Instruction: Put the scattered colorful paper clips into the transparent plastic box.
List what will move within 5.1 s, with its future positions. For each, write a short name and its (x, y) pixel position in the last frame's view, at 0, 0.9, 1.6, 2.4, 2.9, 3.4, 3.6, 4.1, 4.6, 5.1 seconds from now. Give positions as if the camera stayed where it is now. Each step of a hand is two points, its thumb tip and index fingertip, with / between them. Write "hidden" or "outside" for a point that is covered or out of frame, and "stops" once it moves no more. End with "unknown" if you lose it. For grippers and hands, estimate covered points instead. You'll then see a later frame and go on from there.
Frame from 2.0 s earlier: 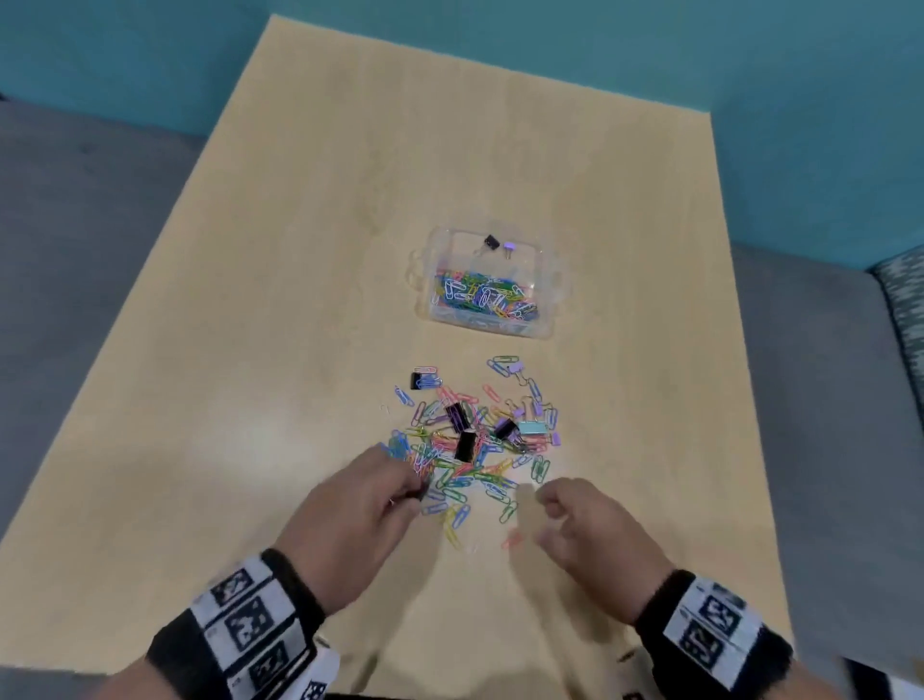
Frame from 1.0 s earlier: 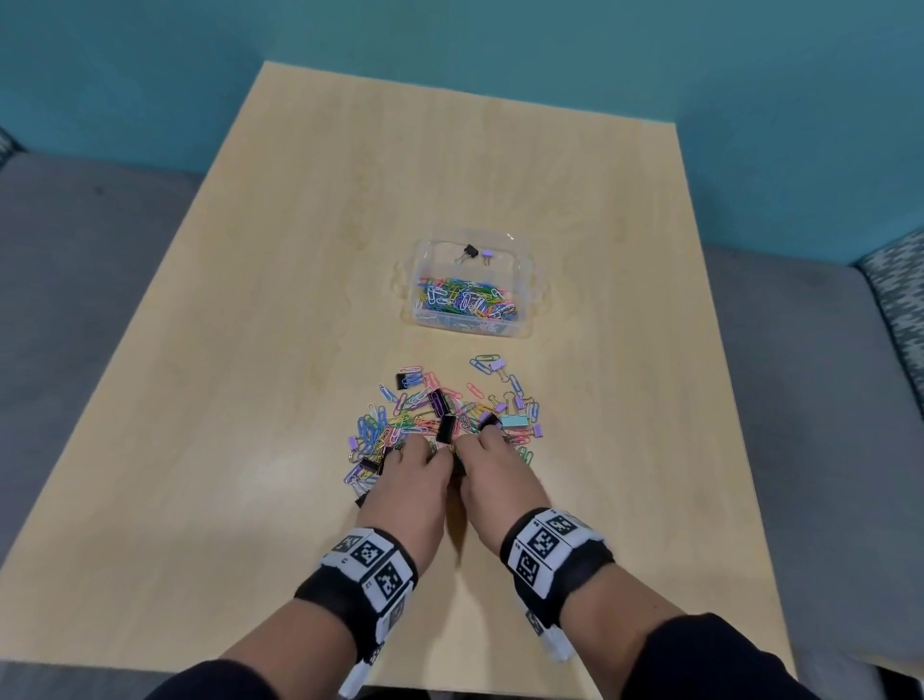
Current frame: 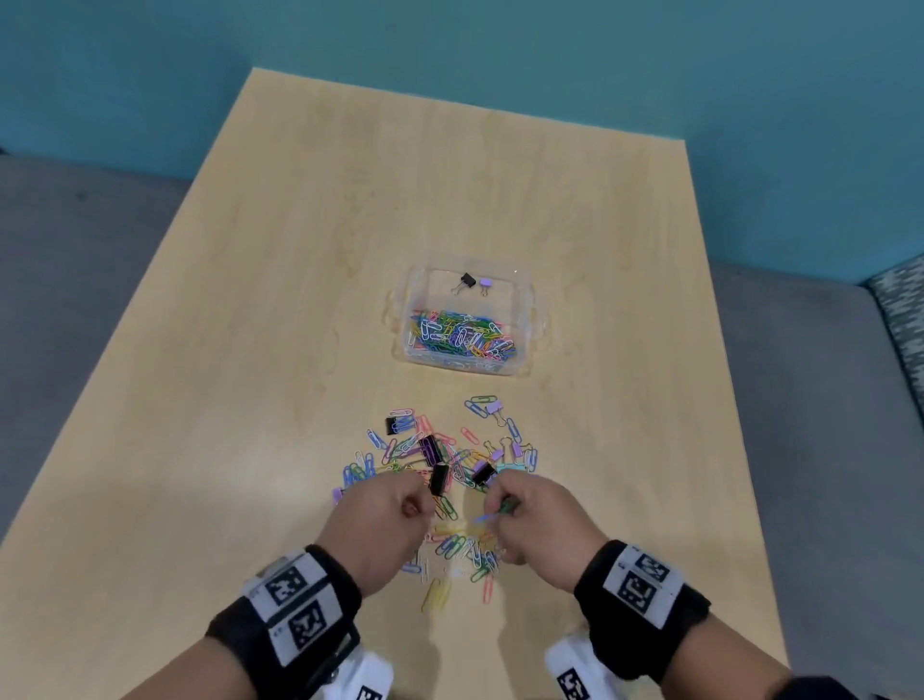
colorful paper clips: (455, 498) (455, 498) (455, 498) (437, 521) (439, 526) stops
left hand: (415, 523)/(429, 524) (434, 605)/(434, 546) (374, 459)/(363, 432) (401, 477)/(394, 482) (390, 468)/(385, 469) (421, 355)/(410, 351) (449, 311)/(443, 309) (369, 467)/(366, 464) (427, 532)/(409, 486) (407, 501)/(416, 496)
right hand: (505, 525)/(493, 524) (496, 591)/(486, 548) (470, 466)/(462, 433) (492, 528)/(475, 512) (492, 486)/(486, 491) (515, 369)/(517, 363) (493, 325)/(502, 319) (488, 536)/(482, 485) (451, 583)/(472, 517) (487, 525)/(475, 520)

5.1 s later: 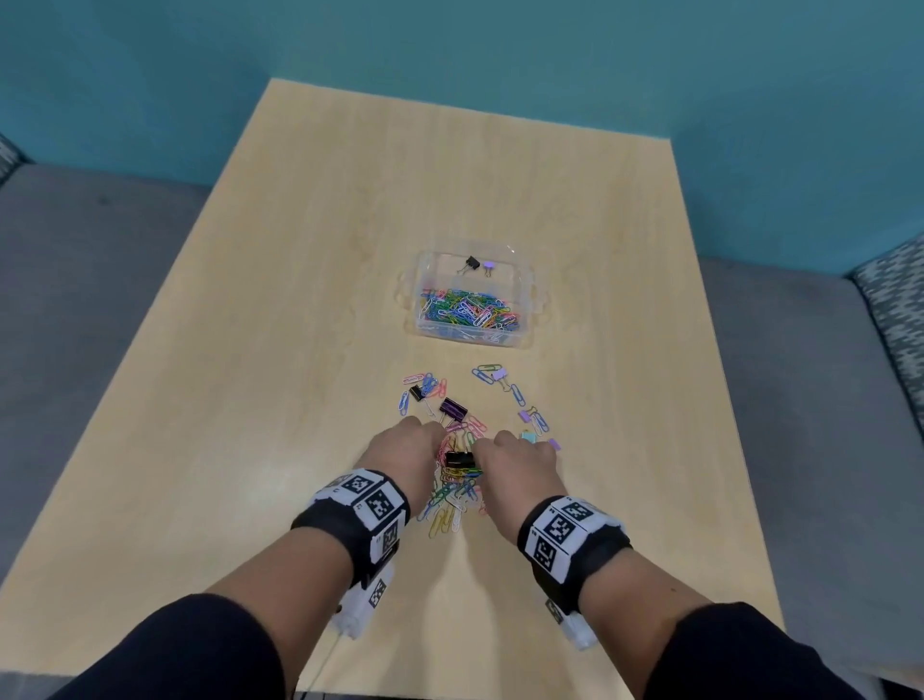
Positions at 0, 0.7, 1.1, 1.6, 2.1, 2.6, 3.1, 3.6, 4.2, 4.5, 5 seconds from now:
colorful paper clips: (456, 479) (458, 481) (458, 481) (458, 481) (458, 481) (458, 481) (468, 485) (463, 457) (462, 473) stops
left hand: (421, 457)/(429, 453) (413, 367)/(414, 363) (419, 289)/(430, 281) (443, 378)/(422, 365) (423, 389)/(434, 383) (383, 408)/(390, 404) (458, 489)/(443, 457) (433, 468)/(436, 463) (420, 451)/(420, 448) (423, 344)/(421, 337) (377, 362)/(389, 359)
right hand: (496, 477)/(484, 470) (524, 370)/(519, 368) (512, 292)/(509, 283) (521, 388)/(503, 382) (522, 402)/(502, 393) (488, 423)/(487, 425) (478, 515)/(488, 470) (511, 495)/(485, 479) (525, 461)/(518, 454) (527, 365)/(527, 352) (577, 372)/(560, 368)

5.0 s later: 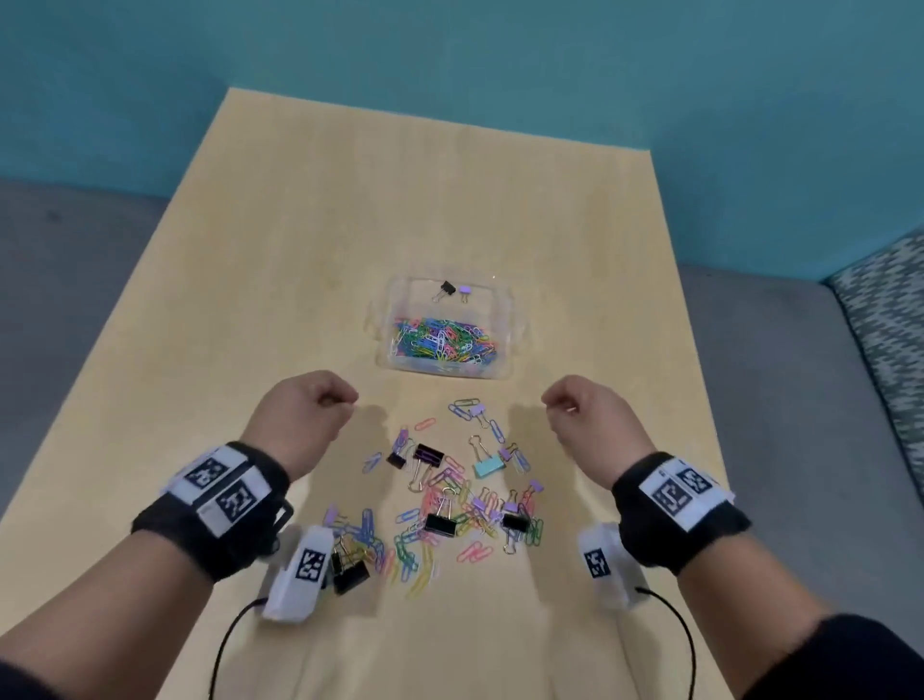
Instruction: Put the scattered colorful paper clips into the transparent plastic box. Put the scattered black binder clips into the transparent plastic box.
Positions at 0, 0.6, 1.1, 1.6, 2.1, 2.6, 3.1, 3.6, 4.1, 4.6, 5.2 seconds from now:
medium black binder clip: (514, 522) (507, 543) (579, 525) (572, 515) (567, 507) stops
large black binder clip: (349, 577) (349, 577) (321, 578) (295, 578) (270, 578) (241, 572) stops
small black binder clip: hidden hidden hidden hidden (307, 592) (294, 589) (277, 585) (257, 581) stops
left hand: (343, 409)/(356, 407) (346, 570)/(338, 561) (328, 652)/(360, 601) (353, 608)/(355, 587) (271, 599)/(270, 575) (312, 581)/(295, 572) (287, 611)/(311, 583) (246, 541)/(249, 520) (313, 610)/(332, 553) (296, 572)/(320, 528) (370, 582)/(383, 535)
right hand: (558, 414)/(540, 409) (506, 515)/(518, 519) (576, 520)/(571, 496) (548, 544)/(541, 533) (463, 590)/(453, 576) (504, 585)/(495, 569) (532, 554)/(526, 540) (518, 506)/(493, 495) (531, 607)/(511, 540) (509, 635)/(490, 565) (506, 592)/(482, 536)

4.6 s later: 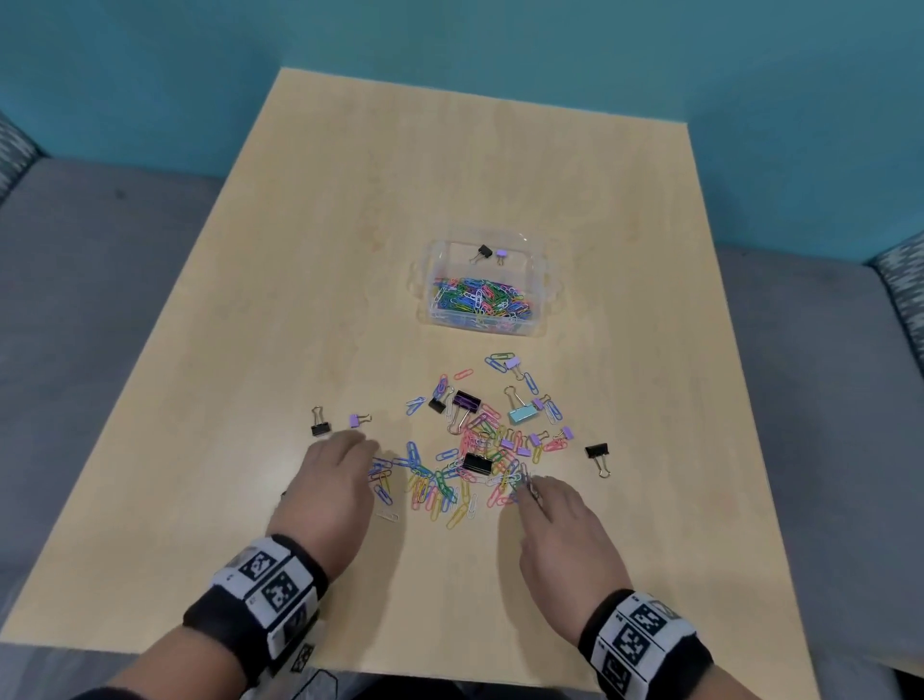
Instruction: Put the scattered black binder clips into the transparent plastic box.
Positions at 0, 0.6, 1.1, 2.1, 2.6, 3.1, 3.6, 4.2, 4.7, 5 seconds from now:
large black binder clip: (478, 463) (478, 463) (437, 463) (354, 462) (345, 459) stops
colorful paper clips: (465, 463) (477, 472) (504, 469) (468, 480) (468, 480) (500, 473) (500, 480) (518, 488) (479, 481) (479, 481)
left hand: (349, 491)/(369, 457) (414, 507)/(425, 468) (499, 473)/(482, 447) (355, 471)/(344, 466) (404, 507)/(406, 498) (464, 515)/(469, 465) (480, 509)/(473, 474) (499, 462)/(500, 448) (450, 451)/(435, 459) (375, 431)/(371, 432)
right hand: (541, 562)/(523, 500) (539, 523)/(517, 473) (540, 560)/(517, 513) (549, 495)/(530, 473) (550, 478)/(537, 475) (561, 518)/(539, 477) (536, 523)/(514, 482) (533, 444)/(529, 441) (529, 456)/(526, 459) (530, 470)/(504, 451)

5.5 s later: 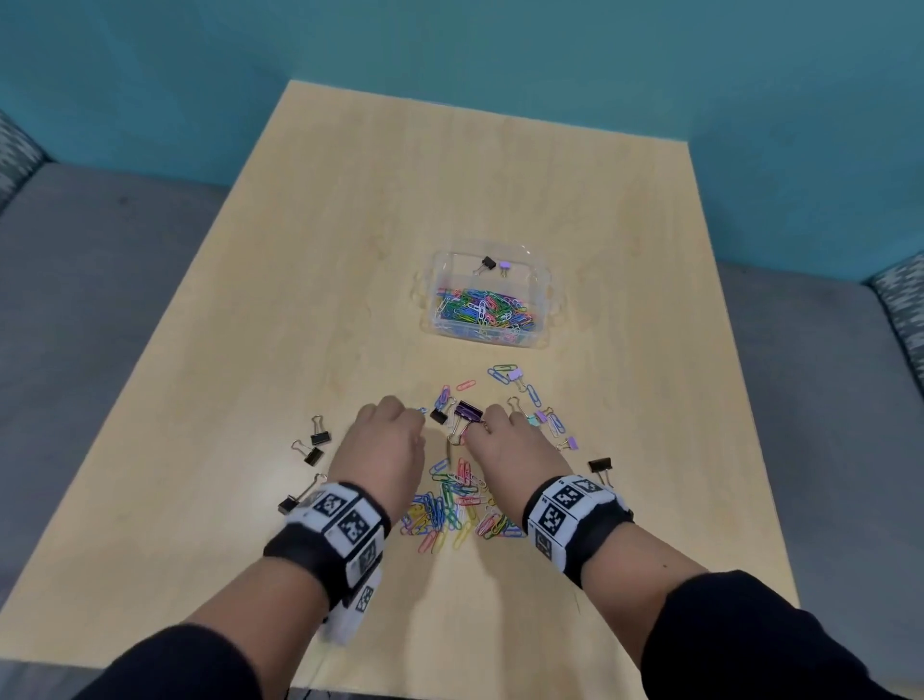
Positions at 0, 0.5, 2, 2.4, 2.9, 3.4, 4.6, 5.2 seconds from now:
black binder clip with purple sheen: (468, 413) (468, 413) (604, 408) (621, 434) stops
left hand: (415, 439)/(416, 434) (436, 415)/(435, 414) (447, 425)/(453, 381) (439, 464)/(437, 419) (431, 495)/(430, 461) (504, 449)/(525, 422) (408, 404)/(419, 375) (476, 410)/(498, 376)
right hand: (511, 465)/(481, 441) (610, 439)/(601, 423) (618, 403)/(618, 409) (583, 461)/(568, 445) (556, 482)/(533, 443) (554, 421)/(538, 416) (542, 462)/(524, 412) (521, 478)/(529, 423)

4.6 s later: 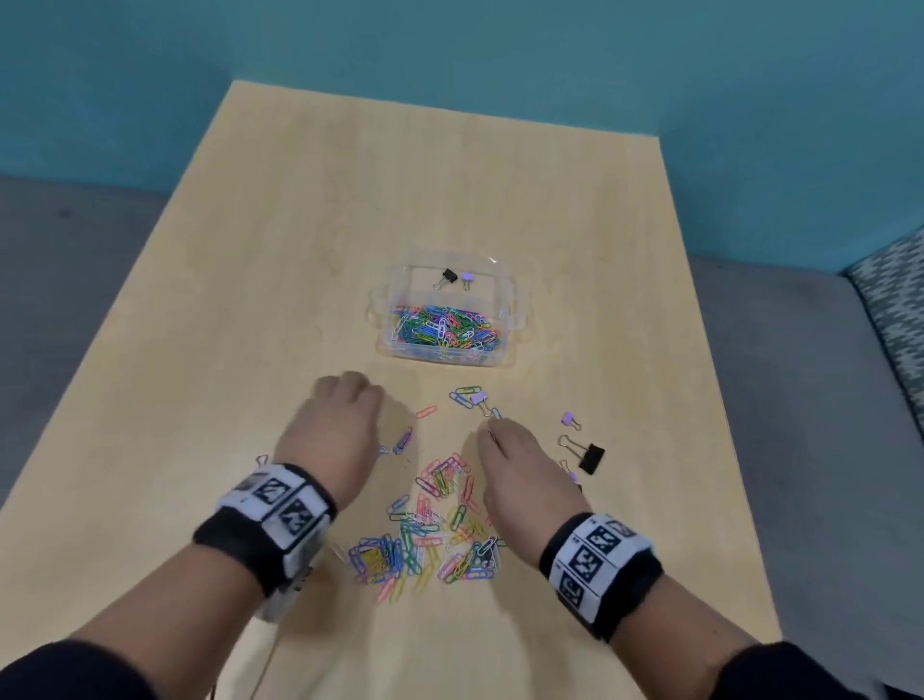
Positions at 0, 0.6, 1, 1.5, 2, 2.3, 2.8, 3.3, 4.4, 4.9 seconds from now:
colorful paper clips: (430, 534) (430, 534) (430, 534) (427, 551) (447, 546) (418, 516) (428, 561) (427, 522) (440, 525) (440, 525)
left hand: (359, 439)/(371, 405) (435, 440)/(459, 400) (425, 436)/(438, 411) (393, 536)/(398, 481) (414, 542)/(409, 502) (415, 560)/(412, 517) (378, 578)/(402, 536) (421, 530)/(429, 487) (397, 366)/(404, 365) (394, 450)/(399, 426)
right hand: (507, 494)/(488, 440) (487, 510)/(495, 449) (463, 541)/(475, 482) (476, 549)/(470, 490) (526, 547)/(505, 495) (464, 572)/(445, 508) (501, 562)/(475, 513) (455, 528)/(440, 496) (489, 384)/(486, 379) (479, 449)/(470, 416)

